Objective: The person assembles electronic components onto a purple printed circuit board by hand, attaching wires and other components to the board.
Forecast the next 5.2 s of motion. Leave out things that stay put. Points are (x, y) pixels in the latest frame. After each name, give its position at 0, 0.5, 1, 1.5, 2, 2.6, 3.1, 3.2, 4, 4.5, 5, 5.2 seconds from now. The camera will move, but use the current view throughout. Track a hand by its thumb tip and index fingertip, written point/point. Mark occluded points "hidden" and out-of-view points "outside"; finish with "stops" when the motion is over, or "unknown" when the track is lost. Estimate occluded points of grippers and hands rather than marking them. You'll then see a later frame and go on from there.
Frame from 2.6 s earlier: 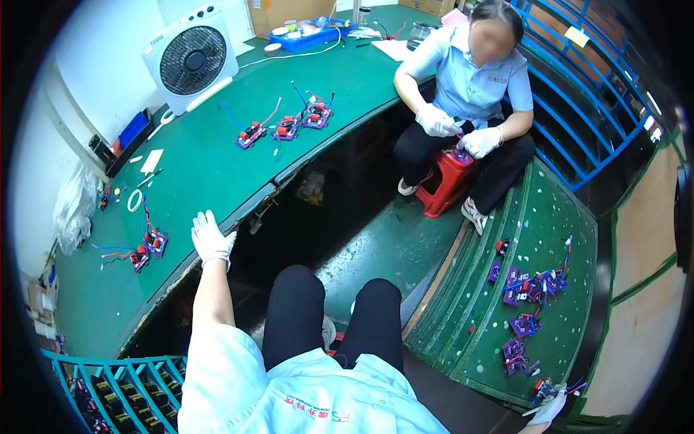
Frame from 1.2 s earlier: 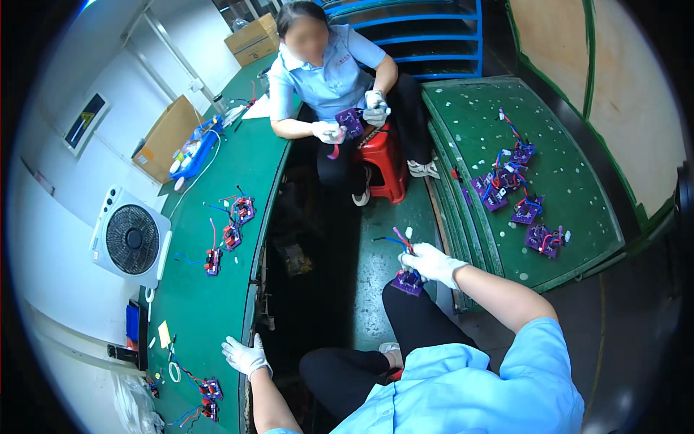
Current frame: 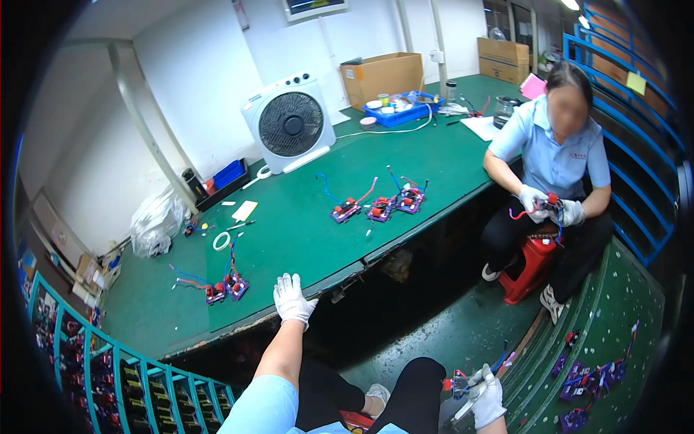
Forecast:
purple circuit board with wires: (458, 383) (458, 385) (451, 385) (460, 372) (439, 383) (417, 385) (409, 406) (407, 403) (371, 388) (352, 401) (362, 424) (353, 422)
flat metal tool with black tip: (464, 409) (470, 405) (460, 406) (463, 399) (453, 407) (444, 411) (422, 417) (417, 418) (380, 425) hidden hidden hidden
left hand: (316, 298)/(296, 274) (319, 295)/(294, 271) (428, 386)/(424, 352) (435, 393)/(440, 364) (441, 394)/(443, 354) (411, 365)/(431, 374) (423, 385)/(432, 401) (410, 373)/(427, 397) (349, 379)/(372, 370) (350, 370)/(363, 383) (362, 404)/(376, 400) (361, 403)/(363, 381)
right hand: (488, 366)/(482, 376) (478, 367)/(474, 372) (476, 363)/(471, 368) (487, 355)/(478, 362) (467, 363)/(462, 367) (437, 381)/(433, 383) (430, 394)/(421, 395) (434, 391)/(426, 393) (402, 388)/(391, 386) (357, 405)/(363, 402) (363, 402)/(373, 395) (353, 406)/(361, 396)

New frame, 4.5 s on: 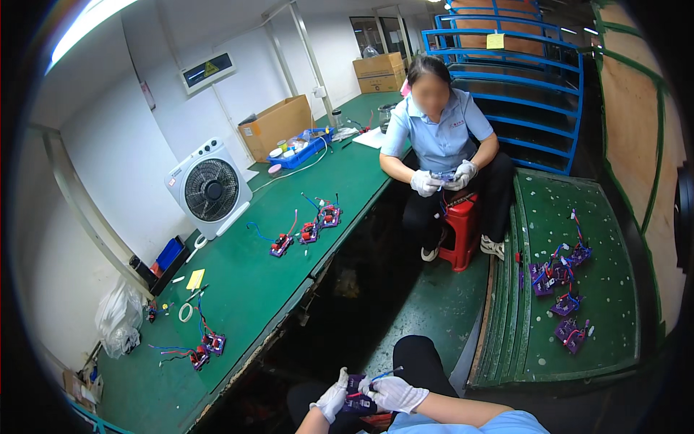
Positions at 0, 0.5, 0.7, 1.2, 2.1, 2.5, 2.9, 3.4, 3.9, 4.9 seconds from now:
purple circuit board with wires: (359, 395) (380, 410) (372, 414) (380, 406) (360, 399) (374, 408) (339, 391) (371, 386) (358, 371) (371, 377)
left hand: (341, 369)/(360, 378) (369, 392)/(380, 385) (369, 396)/(360, 379) (371, 388)/(376, 384) (329, 368)/(354, 382) (370, 388)/(376, 381) (315, 363)/(338, 375) (314, 355)/(341, 361) (344, 381)/(351, 383) (342, 382)/(345, 355)
right hand: (364, 393)/(368, 390) (368, 387)/(373, 380) (361, 396)/(364, 386) (363, 390)/(366, 375) (384, 350)/(377, 356) (333, 362)/(336, 365) (338, 367)/(346, 342) (381, 359)/(368, 363) (366, 358)/(367, 357) (377, 355)/(370, 360)

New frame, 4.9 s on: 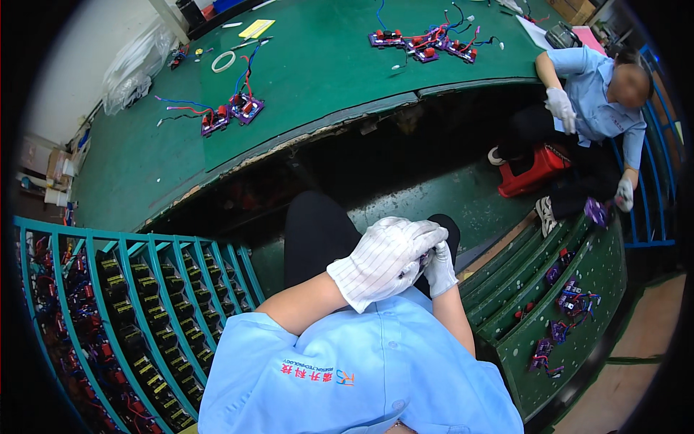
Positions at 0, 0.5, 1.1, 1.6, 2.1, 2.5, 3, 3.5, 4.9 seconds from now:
purple circuit board with wires: (426, 258) (449, 248) (450, 259) (442, 262) (438, 254) (410, 255) (411, 261) (425, 246) (410, 254)
flat metal tool with black tip: hidden (424, 280) (404, 276) (434, 271) (469, 265) hidden hidden hidden hidden
left hand: (411, 257)/(443, 230) (414, 281)/(422, 207) (413, 298)/(429, 223) (419, 305)/(432, 227) (429, 279)/(437, 226) (404, 232)/(411, 233) (403, 248)/(411, 241) (411, 255)/(403, 226) (372, 242)/(378, 228)
right hand: (437, 232)/(419, 228) (490, 228)/(446, 212) (498, 242)/(451, 214) (488, 247)/(442, 218) (462, 277)/(456, 213) (444, 262)/(444, 210) (425, 259)/(427, 238) (417, 259)/(436, 236) (455, 229)/(428, 224)

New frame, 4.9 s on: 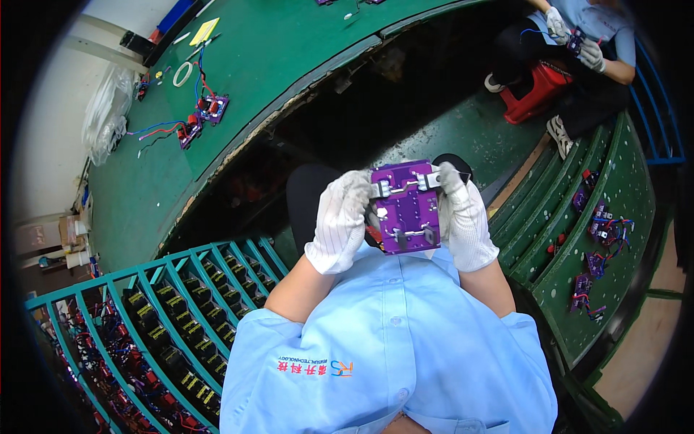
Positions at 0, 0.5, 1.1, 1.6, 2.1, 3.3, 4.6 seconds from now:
purple circuit board with wires: (407, 206) (386, 189) (394, 189) (403, 188) (400, 189) (402, 208) (403, 198)
flat metal tool with black tip: hidden hidden hidden (455, 218) (459, 214) (462, 221) (438, 236)
left hand: (364, 203)/(366, 186) (345, 174)/(356, 164) (333, 163)/(373, 159) (365, 182)/(375, 160) (381, 194)/(373, 160) (324, 192)/(372, 172) (321, 174)/(358, 160)
right hand: (449, 168)/(419, 169) (392, 236)/(403, 179) (393, 240)/(413, 173) (428, 221)/(421, 176) (434, 207)/(419, 179) (455, 219)/(424, 193) (435, 209)/(428, 186)

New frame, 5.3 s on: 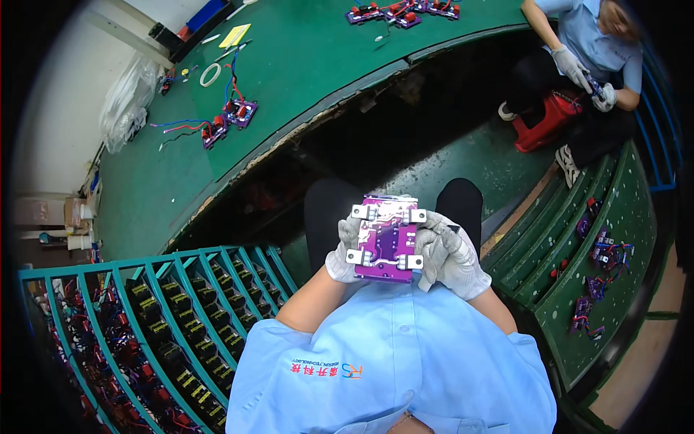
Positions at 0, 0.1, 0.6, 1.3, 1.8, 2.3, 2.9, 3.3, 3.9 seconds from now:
purple circuit board with wires: (387, 239) (367, 238) (205, 153) (219, 155) stops
purple circuit board with wires: (581, 315) (581, 315) (581, 315) (581, 315) (578, 310) (562, 268) (408, 243) (412, 253) (408, 247)
flat metal tool with black tip: (438, 258) (427, 267) (440, 273) hidden hidden hidden hidden hidden hidden
left hand: (330, 214)/(402, 200) (343, 206)/(375, 187) (223, 145)/(215, 149) (374, 185)/(374, 173) (379, 198)/(378, 188) (397, 211)/(401, 199) (398, 244)/(407, 229) (387, 249)/(412, 237) (393, 232)/(398, 210)
right hand: (451, 230)/(411, 220) (441, 218)/(411, 211) (452, 216)/(432, 217) (555, 241)/(552, 237) (581, 323)/(581, 325) (583, 278)/(578, 281) (443, 219)/(440, 221) (445, 228)/(441, 227) (436, 219)/(429, 223)

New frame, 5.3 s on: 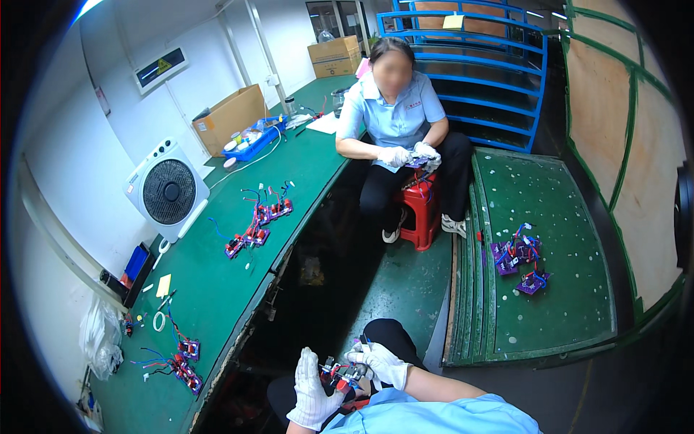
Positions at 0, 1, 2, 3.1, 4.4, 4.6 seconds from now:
purple circuit board with wires: (345, 374) (285, 385) (235, 404) outside (267, 389) (279, 389)
flat metal tool with black tip: hidden hidden hidden (334, 394) (310, 366) (316, 361)
left hand: (344, 386)/(312, 355) (281, 373)/(312, 370) (230, 420)/(255, 395) outside/(333, 413) (276, 401)/(308, 386) (284, 402)/(307, 390)
right hand: (348, 353)/(354, 361) (294, 380)/(294, 374) (242, 390)/(250, 389) (317, 408)/(321, 407) (299, 381)/(299, 379) (306, 371)/(310, 375)

